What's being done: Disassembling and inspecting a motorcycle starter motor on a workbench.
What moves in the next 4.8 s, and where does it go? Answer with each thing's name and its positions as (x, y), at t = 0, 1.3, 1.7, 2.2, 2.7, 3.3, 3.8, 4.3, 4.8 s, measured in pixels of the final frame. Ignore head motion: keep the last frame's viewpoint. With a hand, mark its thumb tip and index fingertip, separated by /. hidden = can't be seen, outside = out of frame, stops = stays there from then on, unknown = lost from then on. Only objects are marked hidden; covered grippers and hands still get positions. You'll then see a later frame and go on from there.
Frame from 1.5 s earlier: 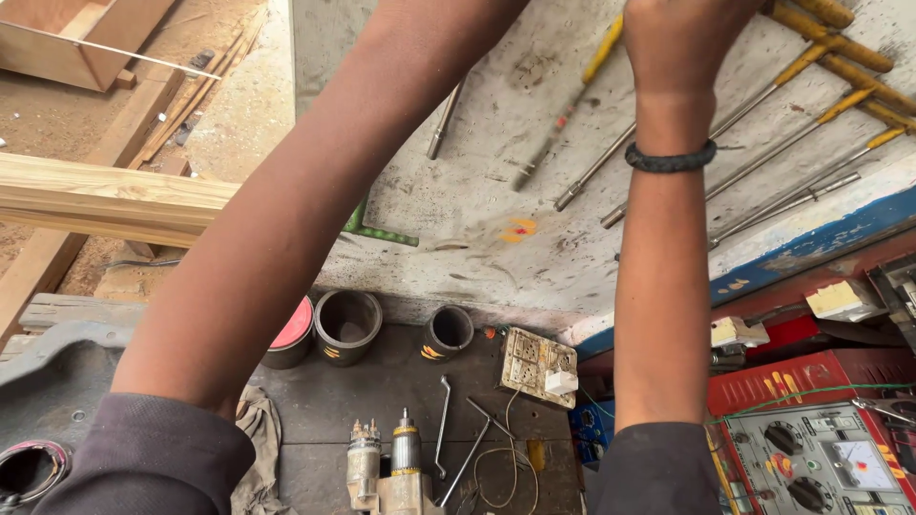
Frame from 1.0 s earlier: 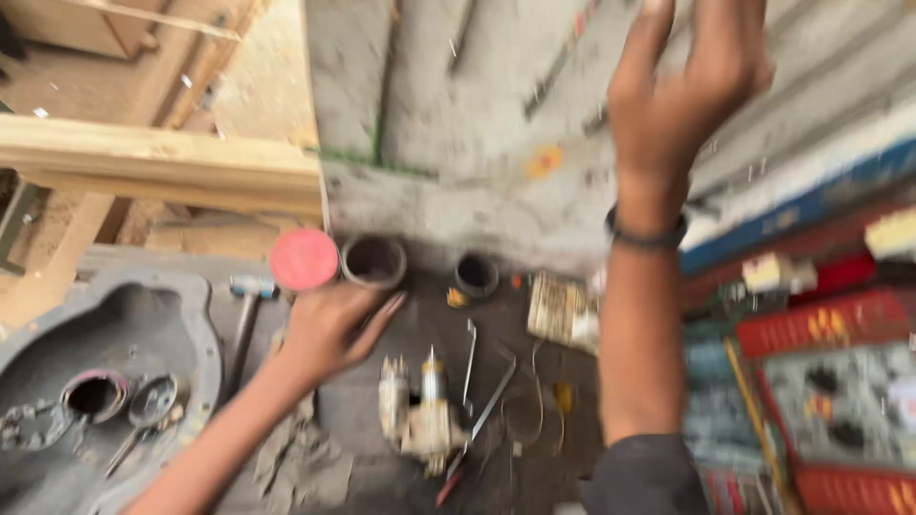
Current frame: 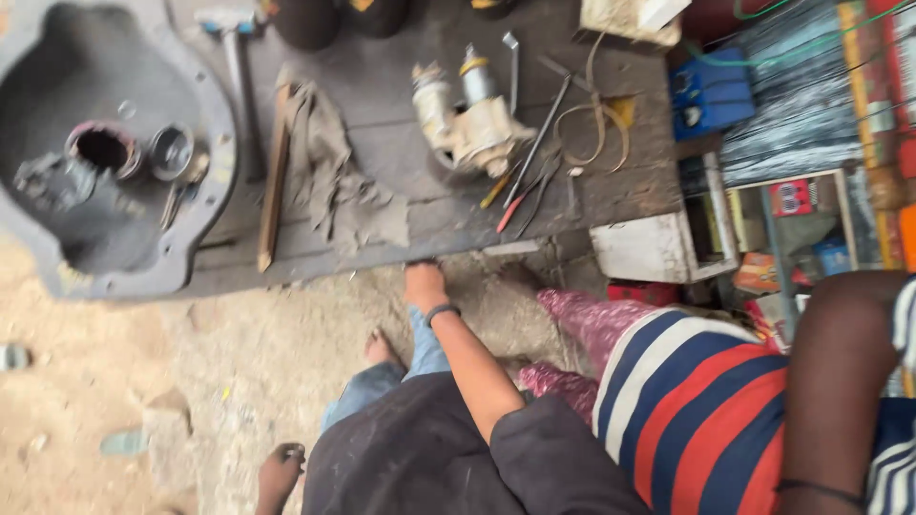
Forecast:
wooden tool drawer: (437, 259) (417, 309) (421, 313) (426, 324) (428, 324) (431, 323) (425, 325) (383, 320) (383, 320)
L-shaped steel socket wrench: hidden (441, 296) (441, 296) (441, 306) (514, 339) (373, 378) (379, 382) (439, 356) (391, 278)
small chrome socket: (293, 455) hidden hidden hidden hidden hidden hidden (382, 366) (306, 223)
left hand: (303, 442)/(301, 441) (360, 387)/(351, 376) (364, 397)/(360, 390) (376, 426)/(371, 411) (374, 425)/(364, 411) (378, 424)/(371, 415) (374, 418)/(364, 404) (373, 392)/(367, 352) (285, 220)/(312, 219)
right hand: (410, 283)/(412, 280) (436, 397)/(431, 385) (441, 407)/(436, 394) (423, 319)/(433, 303) (486, 334)/(487, 332) (364, 388)/(362, 372) (360, 392)/(369, 382) (396, 363)/(396, 363) (362, 271)/(363, 254)

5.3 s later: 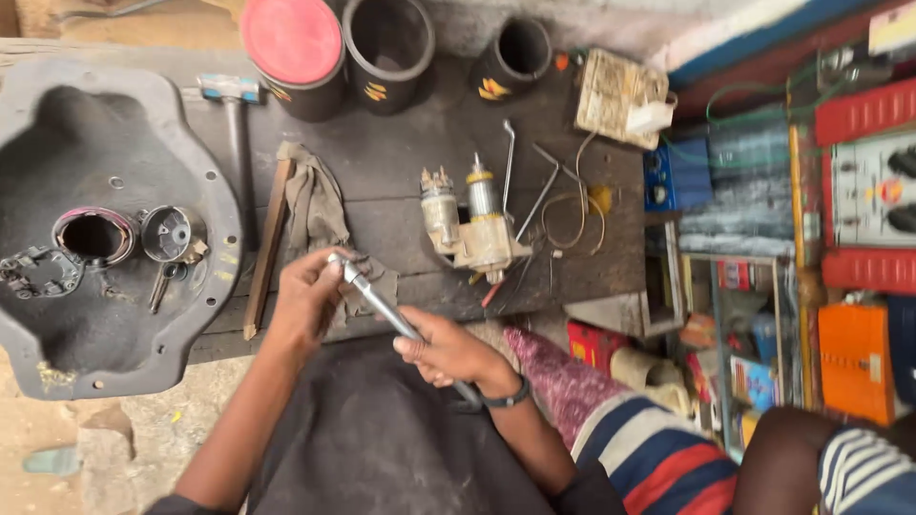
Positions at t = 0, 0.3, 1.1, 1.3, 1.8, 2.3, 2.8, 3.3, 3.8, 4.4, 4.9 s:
starter motor with solenoid: (474, 229) (474, 229) (474, 229) (474, 229) (474, 229) (475, 218) (474, 219) (477, 219) (472, 225) (472, 211) (475, 205)
L-shaped steel socket wrench: (406, 330) (415, 328) (443, 330) (445, 333) (448, 338) (446, 330) (449, 336) (457, 331) (448, 341) (452, 321) (452, 310)
small chrome socket: (342, 266) (384, 257) (452, 242) (454, 241) (454, 239) (452, 238) (446, 248) (450, 240) (445, 250) (444, 236) (447, 236)
left hand: (344, 270)/(355, 264) (381, 255)/(394, 257) (453, 241)/(455, 250) (460, 243)/(455, 252) (461, 238)/(456, 248) (466, 182)/(464, 165) (455, 189)/(453, 167) (457, 188)/(456, 168) (461, 188)/(454, 169) (456, 178)/(451, 161) (456, 176)/(449, 158)
right hand: (397, 346)/(385, 322) (413, 328)/(393, 315) (448, 364)/(440, 339) (460, 368)/(443, 344) (470, 367)/(446, 345) (477, 371)/(443, 337) (488, 376)/(463, 362) (485, 384)/(460, 370) (449, 374)/(447, 387) (448, 363)/(456, 360) (450, 358)/(455, 354)

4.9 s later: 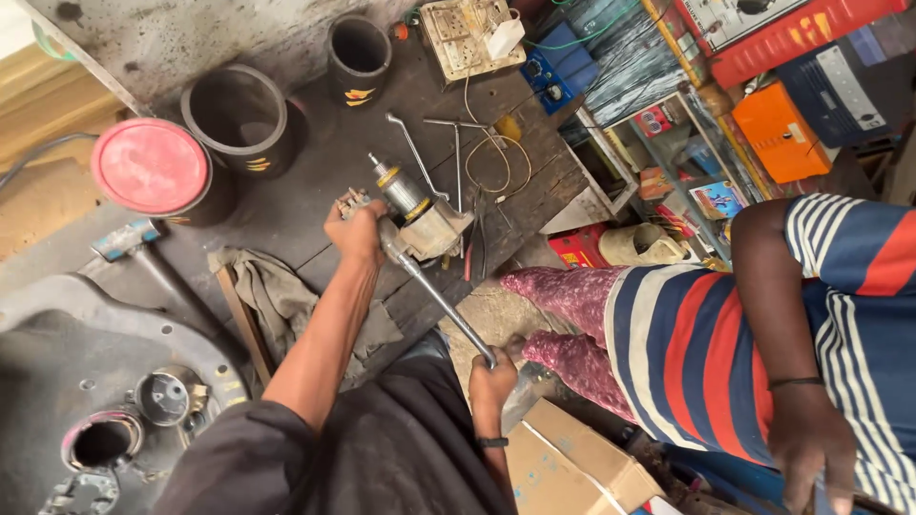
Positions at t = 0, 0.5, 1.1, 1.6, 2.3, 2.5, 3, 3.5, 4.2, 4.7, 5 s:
starter motor with solenoid: (411, 220) (398, 226) (387, 228) (378, 220) (381, 220) (381, 217) (379, 216) (386, 203) (383, 216) stops
L-shaped steel socket wrench: (454, 315) (457, 324) (446, 325) (455, 324) (458, 325) (458, 323) (480, 311) (454, 309) (450, 330) (443, 330) (447, 323)
small chrome socket: (406, 262) (397, 268) (394, 273) (390, 278) (390, 281) (393, 280) (406, 270) (391, 263) (387, 286) (382, 285) (387, 275)
left hand: (378, 210)/(361, 199) (368, 216)/(346, 209) (445, 241)/(459, 222) (453, 225)/(444, 214) (452, 226)/(449, 213) (455, 229)/(447, 217) (458, 219)/(450, 199) (465, 229)/(451, 209) (481, 227)/(459, 210) (467, 222)/(454, 212) (458, 218)/(444, 205)
right hand: (482, 358)/(483, 351) (498, 369)/(495, 362) (497, 356)/(491, 361) (504, 351)/(499, 364) (505, 355)/(495, 370) (509, 356)/(497, 375) (539, 334)/(526, 352) (509, 338)/(501, 347) (514, 342)/(492, 365) (508, 348)/(488, 370) (513, 349)/(483, 365)

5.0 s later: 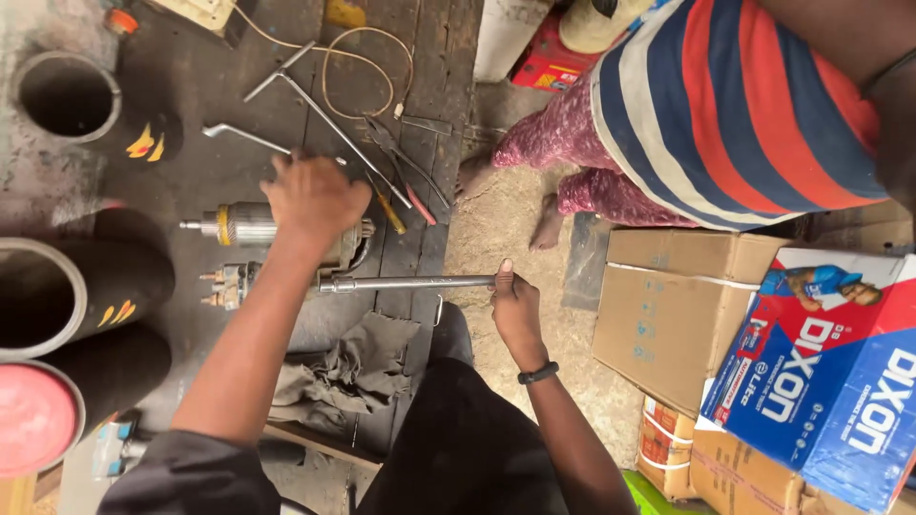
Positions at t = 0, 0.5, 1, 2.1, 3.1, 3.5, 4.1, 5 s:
starter motor with solenoid: (272, 246) (278, 250) (279, 245) (264, 266) (286, 261) (302, 252) (303, 261) (320, 243)
L-shaped steel socket wrench: (426, 282) (427, 280) (426, 280) (394, 317) (418, 302) (440, 295) (448, 286) (368, 185)
small chrome socket: (336, 285) (331, 286) (332, 283) (315, 307) hidden hidden (398, 271) (338, 158)
left hand: (348, 186)/(326, 181) (346, 185)/(329, 188) (354, 183)/(337, 186) (343, 208)/(323, 208) (334, 174)/(316, 187) (329, 170)/(314, 194) (295, 184)/(292, 189) (237, 253)/(190, 293)
right hand: (503, 262)/(489, 292) (510, 264)/(490, 290) (507, 272)/(488, 295) (427, 322)/(422, 331) (406, 315)/(417, 304) (400, 313)/(400, 290) (424, 302)/(441, 302) (334, 184)/(364, 197)

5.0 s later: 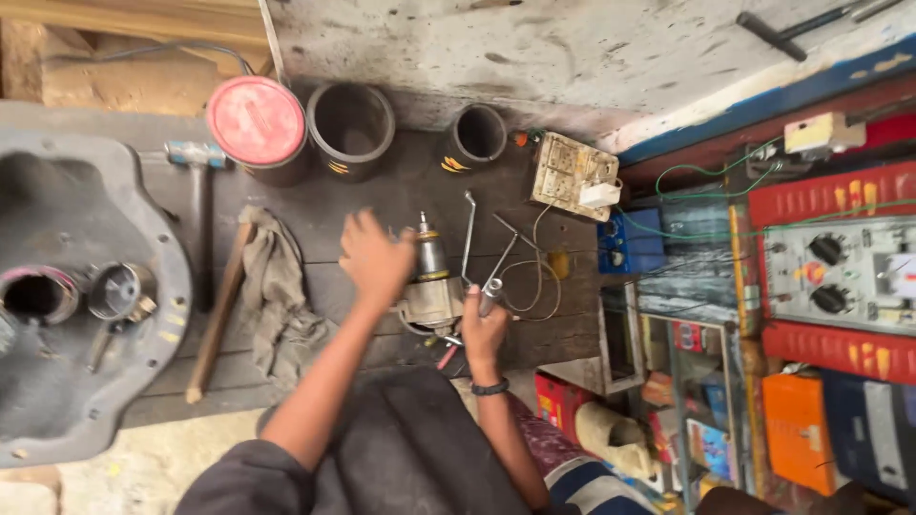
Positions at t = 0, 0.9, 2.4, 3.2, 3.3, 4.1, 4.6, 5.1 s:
starter motor with solenoid: (421, 286) (440, 310) stops
L-shaped steel socket wrench: (478, 315) (505, 330) (494, 324) stops
small chrome socket: (492, 288) (515, 298) (479, 293) (489, 295) stops
left hand: (408, 234)/(370, 208) (414, 268)/(395, 248) (415, 333)/(409, 335) (412, 327)/(399, 319) (406, 324)/(399, 319) (403, 321)/(400, 313) (403, 313)/(403, 312) (410, 323)/(406, 313)
right hand: (473, 289)/(466, 312) (494, 311)/(486, 335) (477, 319)/(487, 310) (480, 316)/(492, 328) stops

